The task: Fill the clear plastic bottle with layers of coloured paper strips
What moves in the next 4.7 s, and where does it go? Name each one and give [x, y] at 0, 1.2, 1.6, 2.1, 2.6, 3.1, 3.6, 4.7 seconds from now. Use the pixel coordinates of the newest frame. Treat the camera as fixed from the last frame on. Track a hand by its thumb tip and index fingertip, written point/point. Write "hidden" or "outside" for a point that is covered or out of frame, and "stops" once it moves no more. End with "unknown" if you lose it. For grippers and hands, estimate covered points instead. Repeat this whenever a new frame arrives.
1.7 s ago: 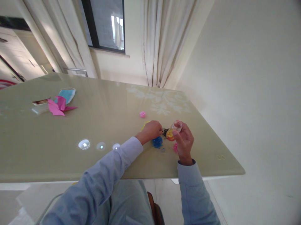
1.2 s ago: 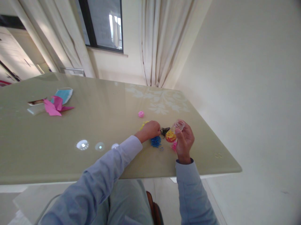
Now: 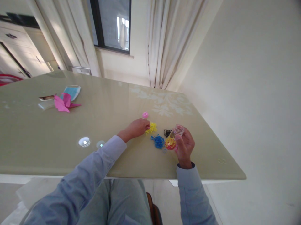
clear plastic bottle: [174, 138] [172, 139] [172, 139] [172, 139] [172, 139] [171, 139] [170, 139] [162, 142]
left hand: [148, 128]/[148, 129] [152, 133]/[154, 134] [152, 133]/[153, 133] [151, 129]/[151, 130] [148, 124]/[148, 126] [145, 125]/[146, 125] [146, 130]/[146, 129] [144, 125]/[144, 128]
right hand: [176, 135]/[177, 127] [175, 136]/[175, 128] [174, 136]/[175, 128] [174, 136]/[175, 128] [174, 136]/[175, 129] [173, 136]/[174, 129] [173, 136]/[173, 129] [163, 138]/[162, 131]

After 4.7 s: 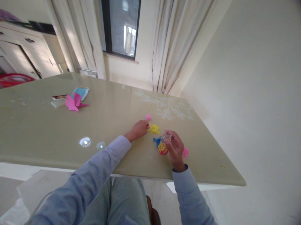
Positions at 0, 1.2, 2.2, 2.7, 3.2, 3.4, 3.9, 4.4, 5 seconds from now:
clear plastic bottle: [165, 143] [136, 145] [137, 142] [142, 144] [143, 145] [144, 144] [145, 143] [144, 143] [142, 141]
bunch of yellow paper strips: [149, 128] [124, 133] [138, 135] [142, 132] [142, 132] [142, 132] [145, 130] hidden hidden
left hand: [147, 127]/[147, 130] [125, 134]/[122, 139] [134, 133]/[134, 137] [140, 128]/[141, 133] [136, 128]/[138, 135] [137, 128]/[137, 135] [143, 126]/[147, 131] [145, 125]/[150, 128] [141, 122]/[145, 121]
right hand: [165, 140]/[165, 133] [134, 144]/[135, 136] [133, 142]/[136, 134] [139, 138]/[140, 134] [141, 136]/[142, 133] [141, 136]/[142, 133] [143, 135]/[144, 133] [144, 135]/[144, 133] [141, 139]/[143, 131]

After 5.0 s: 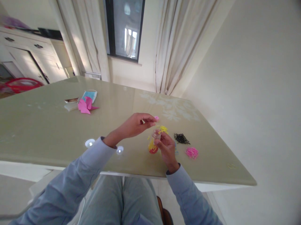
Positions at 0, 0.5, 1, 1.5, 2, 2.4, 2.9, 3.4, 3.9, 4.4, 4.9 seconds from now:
clear plastic bottle: [155, 142] [153, 144] [155, 144] [162, 143] [161, 144] [158, 145] [157, 145] [158, 142] [150, 141] [143, 136] [142, 136]
left hand: [155, 123]/[157, 123] [160, 132]/[161, 136] [160, 132]/[161, 133] [150, 135]/[151, 133] [146, 135]/[148, 138] [153, 128]/[155, 130] [156, 133]/[161, 137] [159, 142]/[160, 131] [150, 147]/[150, 136] [144, 141]/[143, 131] [144, 141]/[142, 132]
right hand: [154, 140]/[154, 133] [152, 141]/[153, 133] [156, 140]/[156, 131] [164, 139]/[165, 132] [164, 139]/[163, 132] [157, 142]/[158, 135] [156, 143]/[157, 135] [157, 143]/[158, 135] [153, 144]/[156, 131] [170, 135]/[169, 127] [166, 132]/[164, 129]

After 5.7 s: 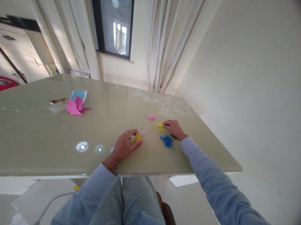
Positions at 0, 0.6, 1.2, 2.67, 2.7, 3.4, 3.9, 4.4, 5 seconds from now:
bunch of yellow paper strips: [161, 126] [159, 125] [154, 129] [145, 128] [145, 128] [147, 128] [147, 129] hidden hidden
right hand: [163, 126]/[162, 127] [161, 125]/[159, 126] [154, 130]/[153, 128] [146, 126]/[149, 131] [146, 125]/[148, 130] [150, 126]/[148, 129] [152, 126]/[149, 128] [152, 125]/[151, 124] [152, 139]/[149, 128]

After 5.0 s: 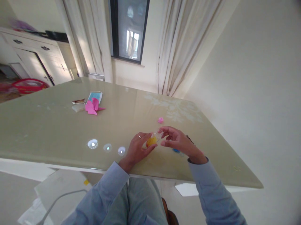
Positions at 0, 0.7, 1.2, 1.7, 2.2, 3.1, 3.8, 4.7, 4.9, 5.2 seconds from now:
clear plastic bottle: [153, 139] [172, 144] [183, 138] [184, 141] [183, 141] [173, 144] [160, 146] stops
bunch of yellow paper strips: [169, 132] [169, 132] [169, 132] [172, 131] [172, 130] [167, 133] [161, 133] [166, 136] [168, 138] [168, 138]
left hand: [155, 144]/[153, 135] [154, 134]/[154, 126] [167, 137]/[165, 131] [168, 134]/[167, 131] [165, 130]/[167, 131] [166, 135]/[161, 136] [151, 130]/[155, 133] [159, 136]/[159, 142] stops
right hand: [161, 142]/[159, 131] [174, 146]/[174, 141] [185, 139]/[185, 133] [189, 137]/[185, 133] [187, 138]/[185, 133] [174, 142]/[172, 135] [157, 146]/[158, 140] [157, 146]/[161, 146] [158, 146]/[160, 144] [158, 145]/[159, 144]

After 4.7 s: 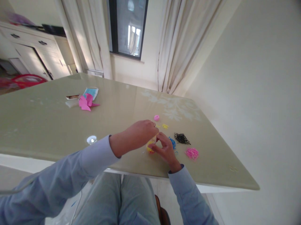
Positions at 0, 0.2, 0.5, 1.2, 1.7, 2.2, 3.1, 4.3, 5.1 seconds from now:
left hand: [151, 134]/[151, 140] [152, 131]/[150, 138] [151, 132]/[151, 139] [149, 133]/[150, 139] [153, 135]/[156, 138] [157, 133]/[161, 133] [158, 133]/[161, 137] [158, 131]/[159, 134] [156, 131]/[160, 130]

